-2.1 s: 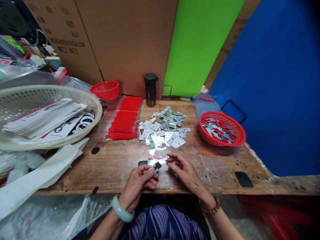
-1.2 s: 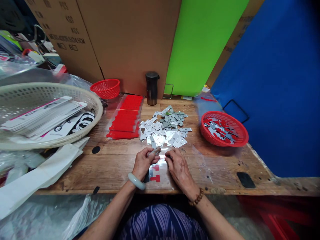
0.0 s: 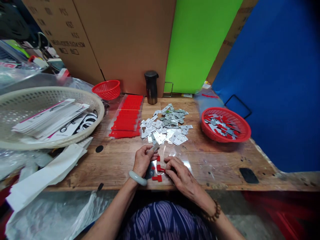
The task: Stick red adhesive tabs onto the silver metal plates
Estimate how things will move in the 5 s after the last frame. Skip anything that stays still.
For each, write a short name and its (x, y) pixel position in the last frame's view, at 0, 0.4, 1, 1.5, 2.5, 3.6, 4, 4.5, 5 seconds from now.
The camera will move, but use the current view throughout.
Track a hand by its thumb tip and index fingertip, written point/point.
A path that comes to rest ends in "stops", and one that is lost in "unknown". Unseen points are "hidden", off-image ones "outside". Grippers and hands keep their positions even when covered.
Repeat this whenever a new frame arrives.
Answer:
silver metal plate: (154, 148) (158, 163) (163, 169) (164, 170) (162, 169) (162, 169) (161, 169) (163, 169) (163, 173)
red adhesive tab: (162, 169) (166, 169) (167, 170) (168, 170) (166, 170) (168, 169) (167, 169) (170, 169) (169, 174)
left hand: (157, 148)/(155, 148) (159, 166)/(157, 160) (166, 176)/(165, 166) (167, 176)/(166, 166) (169, 170)/(164, 165) (170, 172)/(164, 167) (169, 171)/(164, 166) (170, 172)/(165, 167) (170, 175)/(167, 170)
right hand: (169, 169)/(168, 173) (171, 168)/(173, 171) (174, 170)/(173, 172) (175, 170)/(174, 173) (172, 171)/(172, 173) (174, 168)/(171, 170) (173, 168)/(170, 167) (175, 164)/(171, 167) (171, 167)/(171, 174)

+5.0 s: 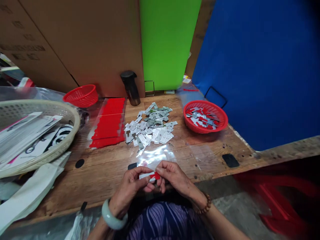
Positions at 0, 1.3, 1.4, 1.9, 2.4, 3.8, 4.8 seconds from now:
silver metal plate: hidden (159, 134) (159, 133) (147, 157) (145, 169) (135, 153) (136, 156)
left hand: (156, 177)/(153, 172) (147, 170)/(146, 164) (147, 170)/(146, 164) (145, 160)/(147, 157) (148, 169)/(147, 170) (137, 153)/(136, 153) (139, 158)/(137, 155)
right hand: (156, 169)/(158, 175) (158, 138)/(157, 134) (156, 137)/(156, 130) (154, 151)/(149, 155) (152, 170)/(150, 165) (147, 162)/(142, 164) (149, 166)/(151, 169)

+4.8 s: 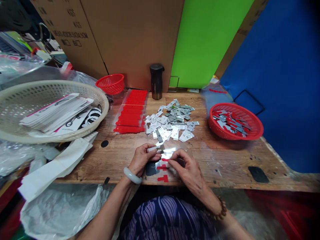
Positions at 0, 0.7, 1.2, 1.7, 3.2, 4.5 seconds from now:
silver metal plate: (156, 148) (168, 163) (168, 163) (168, 163) (167, 163) (171, 164)
red adhesive tab: (166, 159) (173, 164) (173, 164) (172, 163) (171, 164) (177, 165)
left hand: (159, 150)/(157, 147) (169, 163)/(169, 160) (169, 164)/(170, 161) (171, 164)/(169, 160) (171, 165)/(168, 161) (174, 163)/(170, 158)
right hand: (170, 160)/(172, 163) (180, 164)/(180, 167) (180, 164)/(180, 166) (179, 163)/(179, 166) (179, 164)/(177, 165) (181, 160)/(180, 166)

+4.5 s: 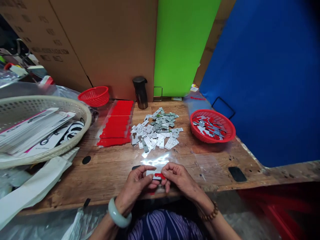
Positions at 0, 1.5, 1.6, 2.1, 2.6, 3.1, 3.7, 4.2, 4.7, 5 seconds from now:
silver metal plate: hidden (167, 148) (166, 148) (150, 168) (154, 172) (137, 162) (142, 163) (142, 163) (144, 166) (149, 174)
red adhesive tab: hidden (148, 180) (148, 180) (148, 180) (148, 180) (148, 180) (148, 180) (145, 179) (149, 179) (155, 175)
left hand: (157, 174)/(154, 168) (152, 166)/(149, 161) (153, 164)/(152, 160) (152, 165)/(154, 167) (155, 175)/(155, 177) (139, 164)/(138, 164) (145, 163)/(143, 162) (145, 164)/(143, 162) (146, 168)/(144, 163) (151, 180)/(150, 170)
right hand: (163, 169)/(163, 175) (169, 140)/(170, 142) (168, 143)/(168, 146) (156, 168)/(153, 161) (156, 174)/(154, 167) (155, 177)/(152, 178) (153, 180)/(149, 180) (153, 179)/(150, 183) (155, 180)/(155, 183) (161, 172)/(163, 174)

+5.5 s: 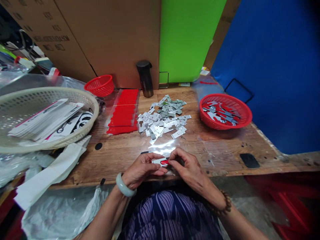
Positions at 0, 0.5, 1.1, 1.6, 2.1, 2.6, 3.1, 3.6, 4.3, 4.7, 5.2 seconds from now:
left hand: (165, 167)/(164, 158) (165, 167)/(164, 158) (165, 166)/(164, 158) (165, 166)/(164, 157) (165, 166)/(164, 157) (165, 166)/(164, 157) (166, 160)/(163, 157) (166, 159)/(163, 155) (166, 161)/(162, 157) (166, 162)/(163, 158) (166, 158)/(161, 154)

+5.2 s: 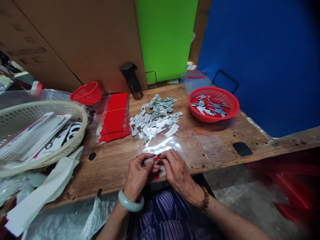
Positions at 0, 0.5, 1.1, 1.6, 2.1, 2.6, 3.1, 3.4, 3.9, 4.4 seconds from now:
silver metal plate: (151, 160) (152, 161) (152, 157) (150, 157) (152, 155) (150, 155) (148, 160) (147, 166) (145, 168) (147, 166)
red adhesive tab: (157, 159) (159, 160) (156, 155) (156, 154) (157, 154) (154, 156) (153, 161) (153, 165) stops
left hand: (159, 159)/(155, 155) (162, 162)/(158, 157) (155, 155)/(152, 152) (156, 155)/(153, 151) (158, 156)/(155, 151) (153, 159)/(152, 151) (153, 162)/(152, 156) (155, 166)/(152, 160) stops
right hand: (166, 160)/(161, 163) (166, 159)/(163, 160) (163, 155)/(161, 152) (161, 153)/(158, 155) (163, 156)/(159, 159) (159, 158)/(155, 162) (157, 163)/(154, 167) (158, 164)/(156, 169) (159, 162)/(158, 167) (160, 160)/(159, 164)

